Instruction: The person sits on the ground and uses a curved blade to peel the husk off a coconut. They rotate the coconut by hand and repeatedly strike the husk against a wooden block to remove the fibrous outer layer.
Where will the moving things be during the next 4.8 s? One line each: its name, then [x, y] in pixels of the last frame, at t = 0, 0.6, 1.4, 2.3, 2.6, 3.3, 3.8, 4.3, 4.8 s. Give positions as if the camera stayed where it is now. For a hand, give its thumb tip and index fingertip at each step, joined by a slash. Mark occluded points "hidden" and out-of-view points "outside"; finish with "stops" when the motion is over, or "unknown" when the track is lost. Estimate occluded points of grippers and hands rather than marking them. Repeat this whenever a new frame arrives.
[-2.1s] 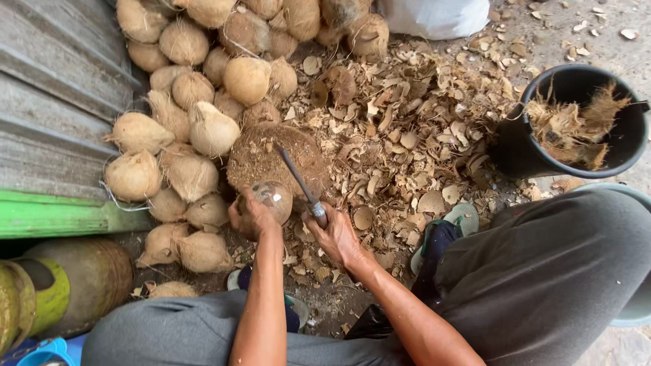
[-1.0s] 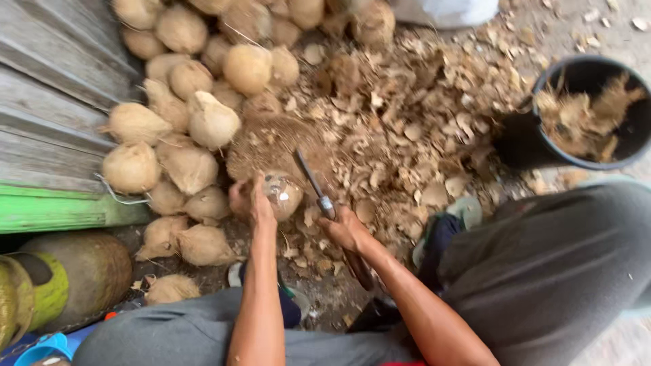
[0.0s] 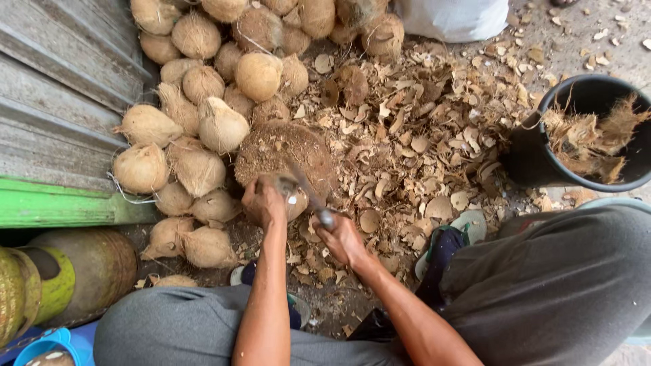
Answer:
brown coconut with white spots: [281, 199] [281, 195] [273, 193] [273, 200] [273, 191] [284, 201] [282, 183] stops
machete with wooden handle: [322, 213] [328, 203] [322, 205] [329, 204] [321, 207] [350, 198] [334, 199] [322, 201] [328, 206]
left hand: [264, 170]/[271, 171] [257, 173]/[261, 178] [254, 176]/[257, 180] [257, 178]/[250, 179] [254, 170]/[248, 186] [272, 183]/[266, 181] [253, 155]/[276, 163] [262, 154]/[278, 156] [264, 163]/[276, 173]
right hand: [316, 220]/[321, 232] [323, 220]/[325, 217] [314, 222]/[319, 223] [322, 215]/[330, 221] [315, 221]/[320, 223] [341, 211]/[349, 205] [326, 211]/[328, 216] [318, 213]/[321, 220] [318, 211]/[325, 221]

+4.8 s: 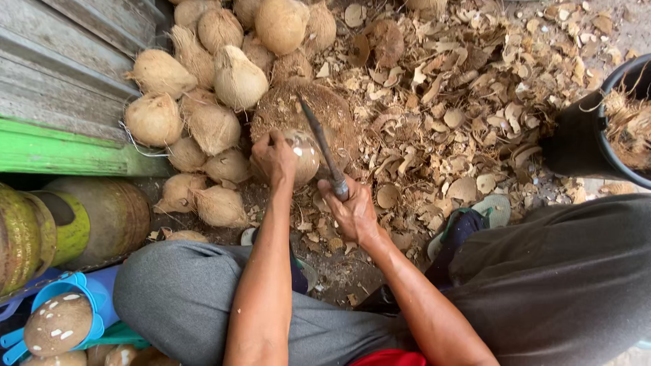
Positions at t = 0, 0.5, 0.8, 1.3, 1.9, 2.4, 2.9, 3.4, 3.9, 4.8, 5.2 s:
machete with wooden handle: [339, 184] [343, 178] [335, 181] [336, 185] [336, 175] [327, 181] [330, 180] [350, 169] [344, 178] [355, 170] [349, 180]
left hand: [275, 132]/[288, 144] [266, 133]/[280, 151] [271, 133]/[283, 144] [273, 133]/[282, 146] [261, 137]/[272, 141] [266, 138]/[279, 145] [267, 138]/[277, 142] [275, 130]/[272, 137] [270, 133]/[273, 141] [273, 131]/[284, 140] [274, 135]/[283, 140]
right hand: [328, 189]/[334, 199] [331, 187]/[333, 191] [326, 188]/[326, 195] [327, 192]/[331, 201] [326, 186]/[331, 194] [320, 192]/[317, 191] [320, 191]/[320, 197] [336, 186]/[342, 190] [328, 190]/[333, 199] [342, 188]/[349, 194] [330, 185]/[339, 200]

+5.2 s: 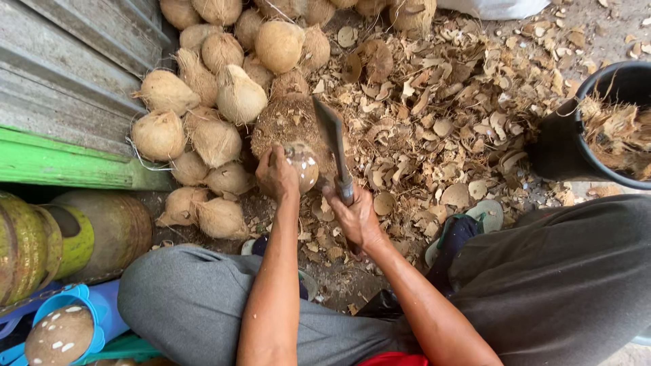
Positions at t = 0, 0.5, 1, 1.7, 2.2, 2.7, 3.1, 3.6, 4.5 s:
machete with wooden handle: [345, 185] [333, 192] [336, 186] [340, 184] [344, 189] [337, 190] [336, 187] [344, 186] [341, 193]
left hand: [273, 146]/[281, 151] [288, 153]/[280, 146] [280, 150]/[286, 160] [271, 149]/[276, 150] [282, 146]/[266, 155] [278, 153]/[277, 160] [286, 149]/[280, 148] [286, 146]/[280, 145] [270, 154]/[268, 154]
right hand: [327, 190]/[336, 205] [323, 196]/[326, 201] [327, 193]/[332, 205] [329, 195]/[332, 202] [333, 204]/[338, 214] [327, 200]/[332, 208] [329, 199]/[336, 206] [342, 205]/[342, 209] [332, 205]/[338, 206]

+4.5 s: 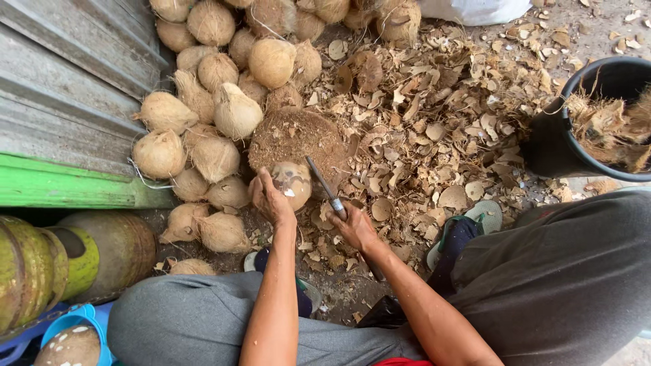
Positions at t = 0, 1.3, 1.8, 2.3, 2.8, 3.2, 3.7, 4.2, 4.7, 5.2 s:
brown coconut with white spots: [286, 187] [289, 180] [288, 184] [288, 182] [286, 181] [293, 185] [288, 173] [291, 181] stops
machete with wooden handle: [336, 203] [334, 195] [337, 192] [328, 199] [327, 198] [334, 200] [340, 190] [340, 189] [327, 194] [337, 197]
left hand: [263, 170]/[262, 170] [274, 162]/[279, 162] [270, 164]/[272, 161] [274, 166]/[276, 164] [272, 161]/[273, 157] [277, 158]/[268, 156] [275, 160]/[272, 156] [279, 162]/[282, 164] [275, 162]/[278, 162] [276, 164]/[276, 162]
right hand: [328, 215]/[334, 216] [325, 197]/[327, 207] [329, 200]/[330, 206] [322, 204]/[324, 204] [320, 199]/[322, 204] [321, 202]/[324, 201] [334, 207]/[338, 210] [333, 204]/[337, 212] [322, 212]/[331, 218] [327, 213]/[328, 215]

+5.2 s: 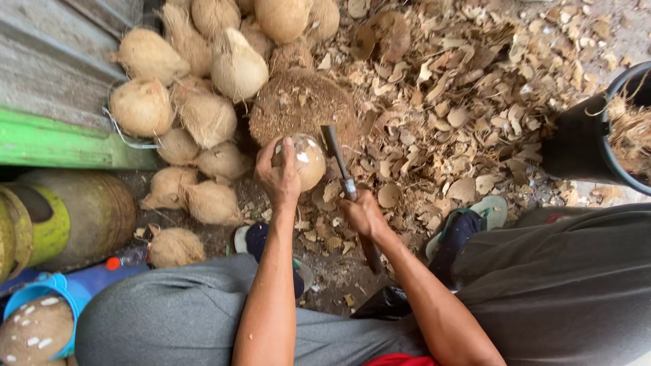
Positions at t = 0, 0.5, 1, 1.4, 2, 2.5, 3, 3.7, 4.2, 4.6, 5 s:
brown coconut with white spots: [298, 163] [293, 164] [285, 170] [311, 164] [308, 164] [308, 161] [307, 151] [307, 151] [308, 155] [305, 159] [299, 160]
machete with wooden handle: [348, 185] [340, 187] [347, 189] [398, 178] [356, 189] [347, 183] [358, 176] [352, 173] [349, 181] [348, 182] [355, 183]
left hand: [287, 141]/[285, 138] [286, 141]/[277, 139] [280, 143]/[274, 135] [322, 157]/[292, 136] [294, 134]/[300, 141] [298, 130]/[297, 134] [297, 127]/[298, 130] [296, 128]/[296, 134] [293, 129]/[296, 132] [291, 128]/[297, 136] [314, 150]/[280, 138]
right hand: [335, 201]/[336, 204] [332, 194]/[341, 199] [340, 206]/[345, 206] [386, 191]/[382, 200] [348, 203]/[350, 211] [339, 193]/[343, 202] [343, 179]/[348, 191] [343, 192]/[347, 201] [337, 196]/[344, 207] [340, 194]/[345, 198] [344, 195]/[347, 198]

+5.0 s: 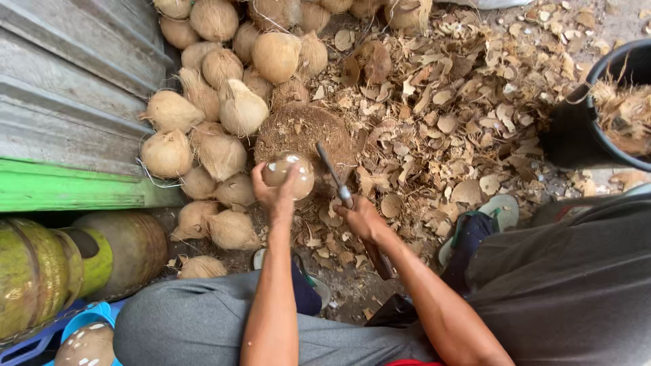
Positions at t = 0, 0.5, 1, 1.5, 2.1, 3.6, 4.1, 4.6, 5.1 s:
machete with wooden handle: [343, 192] [339, 196] [342, 202] [330, 193] [330, 195] [356, 185] [343, 181] [351, 195] [343, 198]
left hand: [298, 166]/[270, 160] [290, 157]/[278, 156] [268, 153]/[264, 153] [275, 155]/[274, 156] [274, 158]/[278, 159] [282, 160]/[261, 164] [278, 166]/[274, 166] [264, 152]/[274, 161] [274, 152]/[284, 159]
right hand: [334, 204]/[338, 207] [332, 210]/[340, 219] [337, 221]/[347, 220] [330, 208]/[334, 217] [319, 209]/[329, 219] [350, 204]/[357, 202] [339, 197]/[348, 198] [348, 202]/[346, 205] [331, 206]/[333, 207]

